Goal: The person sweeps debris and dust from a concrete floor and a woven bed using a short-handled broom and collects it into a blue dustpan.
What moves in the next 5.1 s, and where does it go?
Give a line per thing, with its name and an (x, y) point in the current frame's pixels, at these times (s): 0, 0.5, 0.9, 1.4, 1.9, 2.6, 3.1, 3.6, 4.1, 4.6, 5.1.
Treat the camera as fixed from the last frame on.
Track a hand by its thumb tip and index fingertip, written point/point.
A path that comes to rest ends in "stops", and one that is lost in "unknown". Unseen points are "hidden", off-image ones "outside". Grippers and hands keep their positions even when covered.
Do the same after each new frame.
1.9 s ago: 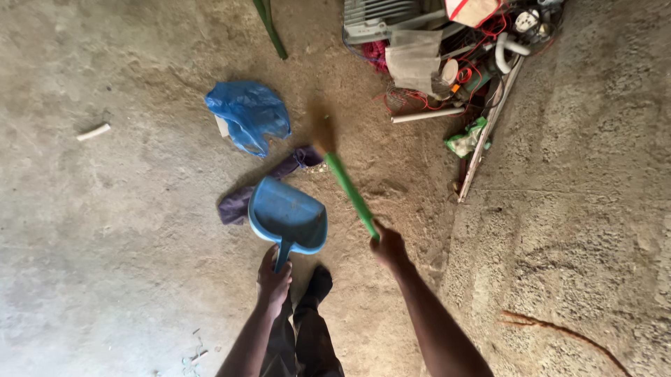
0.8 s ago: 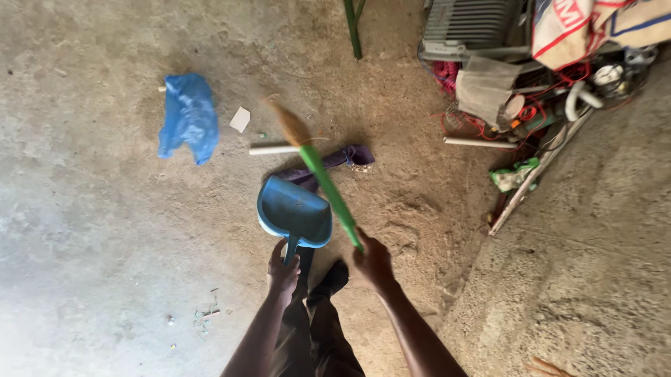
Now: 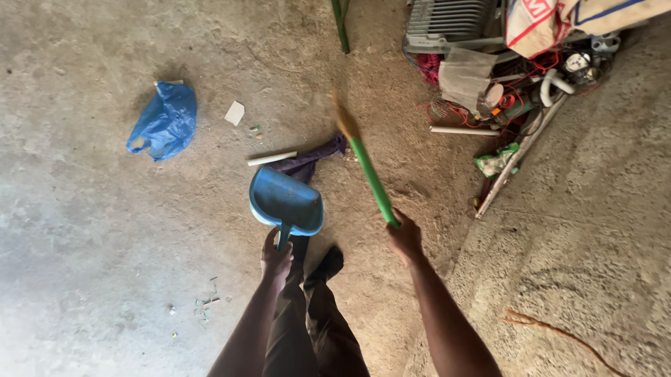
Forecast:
green-handled broom: (363, 159) (361, 178) (360, 202) (236, 228) (354, 207) (340, 189) (322, 187) (383, 173) (273, 183) (340, 125) (353, 95)
blue dustpan: (286, 203) (294, 204) (282, 217) (215, 260) (231, 257) (251, 240) (275, 224) (279, 218) (255, 228) (309, 181) (374, 153)
blue plastic bag: (166, 121) (166, 121) (166, 121) (149, 140) (131, 130) stops
purple cloth: (310, 158) (310, 158) (307, 162) (208, 187) (204, 170) stops
long white pipe piece: (272, 158) (272, 158) (272, 158) (161, 190) (119, 204) stops
silver blister pack: (350, 156) (350, 156) (350, 156) (216, 165) (215, 157) stops
left hand: (292, 244)/(280, 227) (298, 246)/(285, 228) (289, 260)/(276, 243) (233, 299)/(218, 284) (244, 300)/(229, 283) (259, 283)/(246, 266) (281, 267)/(268, 250) (286, 260)/(273, 243) (268, 267)/(254, 253) (311, 207)/(329, 209) (352, 176)/(353, 178)
right hand: (388, 226)/(394, 208) (380, 247)/(387, 228) (372, 259)/(379, 242) (280, 283)/(281, 259) (365, 261)/(371, 247) (358, 254)/(363, 237) (344, 242)/(347, 226) (395, 227)/(401, 212) (312, 237)/(314, 218) (349, 213)/(369, 186) (372, 194)/(361, 200)

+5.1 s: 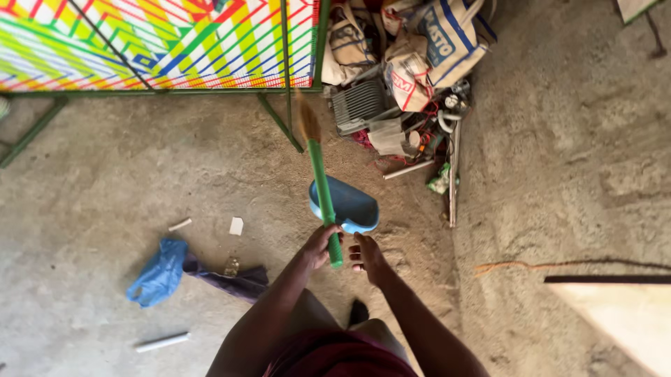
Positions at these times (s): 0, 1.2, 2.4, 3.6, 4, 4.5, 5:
green-handled broom: (320, 178) (394, 195) (351, 204) (387, 234) (290, 236) (383, 217) (353, 197)
blue dustpan: (347, 206) (447, 255) (444, 245) (442, 228) (427, 231) (436, 219) (433, 215)
left hand: (340, 226)/(341, 228) (365, 239)/(360, 244) (345, 240)/(340, 234) (382, 274)/(378, 269) (320, 278)/(312, 273) (371, 256)/(369, 251) (351, 247)/(345, 239)
right hand: (357, 233)/(353, 241) (425, 277)/(425, 280) (429, 267)/(436, 269) (452, 253)/(449, 249) (436, 254)/(434, 251) (445, 247)/(442, 242) (440, 239)/(439, 236)

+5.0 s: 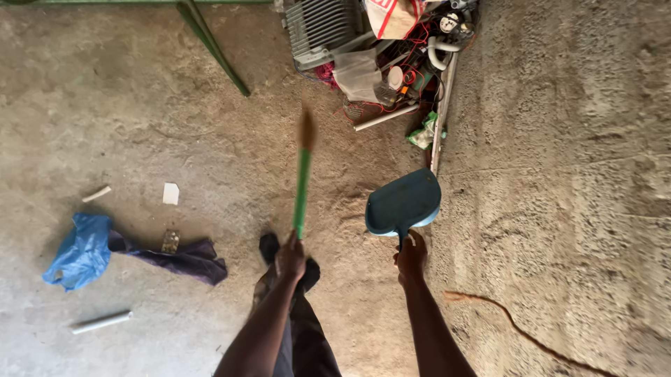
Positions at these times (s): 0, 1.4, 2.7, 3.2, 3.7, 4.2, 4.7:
green-handled broom: (303, 174) (274, 144) (256, 147) (190, 151) (177, 199) (219, 190) (152, 233)
blue dustpan: (403, 204) (384, 119) (335, 107) (311, 122) (276, 134) (260, 146) (263, 163)
white paper scrap: (171, 194) (171, 194) (171, 194) (171, 194) (171, 194) (171, 194) (128, 222)
left hand: (298, 241)/(292, 229) (301, 199)/(292, 194) (282, 197)/(270, 193) (231, 213)/(218, 207) (216, 256)/(205, 251) (244, 247)/(234, 240) (207, 292)/(194, 285)
right hand: (407, 238)/(407, 230) (395, 147)/(394, 143) (359, 132)/(356, 127) (333, 145)/(332, 140) (301, 156)/(300, 152) (286, 169)/(286, 163) (291, 184)/(289, 178)

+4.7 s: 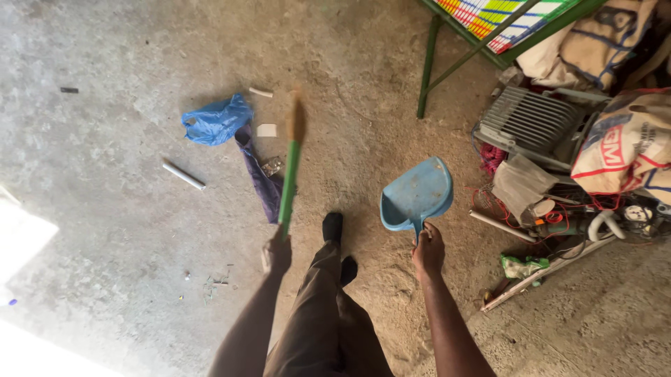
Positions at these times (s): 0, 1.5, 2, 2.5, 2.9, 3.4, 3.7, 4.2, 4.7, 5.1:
green-handled broom: (291, 164) (340, 161) (360, 140) (341, 121) (322, 106) (326, 95) (303, 97) (285, 118) (322, 90) (429, 58)
blue dustpan: (416, 196) (430, 204) (438, 176) (433, 168) (418, 149) (423, 145) (423, 146) (429, 148) (467, 145) (400, 116)
left hand: (288, 237)/(282, 223) (326, 212)/(323, 201) (336, 206)/(333, 192) (326, 177)/(322, 168) (315, 178)/(309, 167) (317, 144)/(314, 137) (303, 161)/(296, 152) (287, 169)/(281, 164) (322, 160)/(319, 146) (394, 155)/(395, 176)
right hand: (423, 231)/(422, 223) (431, 242)/(431, 232) (439, 212)/(437, 204) (434, 203)/(433, 196) (422, 184)/(421, 178) (426, 181)/(427, 175) (426, 182)/(425, 176) (433, 186)/(432, 179) (455, 190)/(448, 198) (413, 170)/(403, 181)

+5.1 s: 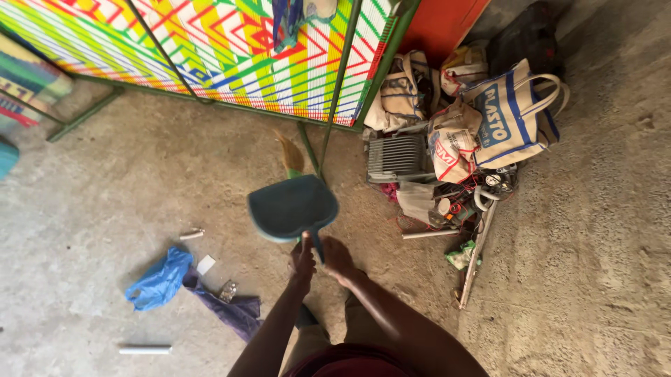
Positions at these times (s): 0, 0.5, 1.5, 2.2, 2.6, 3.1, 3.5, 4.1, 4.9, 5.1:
green-handled broom: (292, 168) (319, 175) (389, 207) (393, 184) (384, 171) (376, 176) (388, 160) (389, 156) (366, 173) (370, 152)
blue dustpan: (294, 209) (291, 212) (299, 215) (320, 218) (320, 201) (292, 116) (292, 79) (287, 69) (289, 65) (289, 61)
left hand: (305, 235)/(316, 248) (326, 231)/(330, 241) (308, 237)/(316, 246) (343, 240)/(345, 244) (350, 214)/(340, 223) (330, 121)/(319, 135) (327, 95)/(318, 100) (328, 91)/(323, 95) stops
right hand: (321, 238)/(320, 249) (333, 231)/(329, 240) (398, 231)/(407, 227) (403, 215)/(400, 209) (403, 208)/(401, 197) (399, 208)/(395, 203) (407, 198)/(407, 187) (401, 192)/(402, 182) (394, 206)/(391, 194) (393, 193)/(391, 181)

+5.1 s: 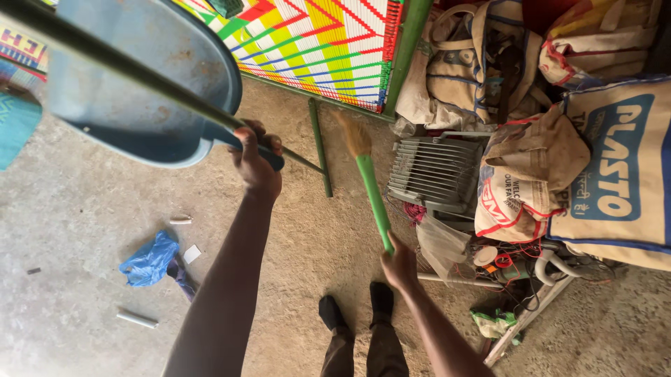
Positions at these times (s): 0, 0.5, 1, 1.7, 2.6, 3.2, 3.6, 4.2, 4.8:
green-handled broom: (370, 182) (356, 185) (366, 255) (382, 278) (320, 288) (269, 257) (226, 239) (251, 217) (238, 200)
blue dustpan: (147, 84) (140, 99) (159, 127) (174, 175) (200, 307) (152, 279) (155, 280) (178, 265) (193, 256)
left hand: (239, 128)/(249, 127) (235, 134)/(247, 132) (242, 132)/(253, 131) (230, 208)/(232, 198) (222, 341)/(229, 341) (165, 315)/(174, 314) (167, 315)/(176, 315) (191, 298)/(196, 299) (206, 288)/(211, 281)
right hand: (388, 253)/(392, 231) (396, 232)/(384, 214) (404, 333)/(403, 307) (389, 356)/(401, 333) (334, 357)/(344, 332) (268, 315)/(282, 293) (238, 308)/(254, 284) (268, 283)/(279, 260) (262, 264)/(271, 242)

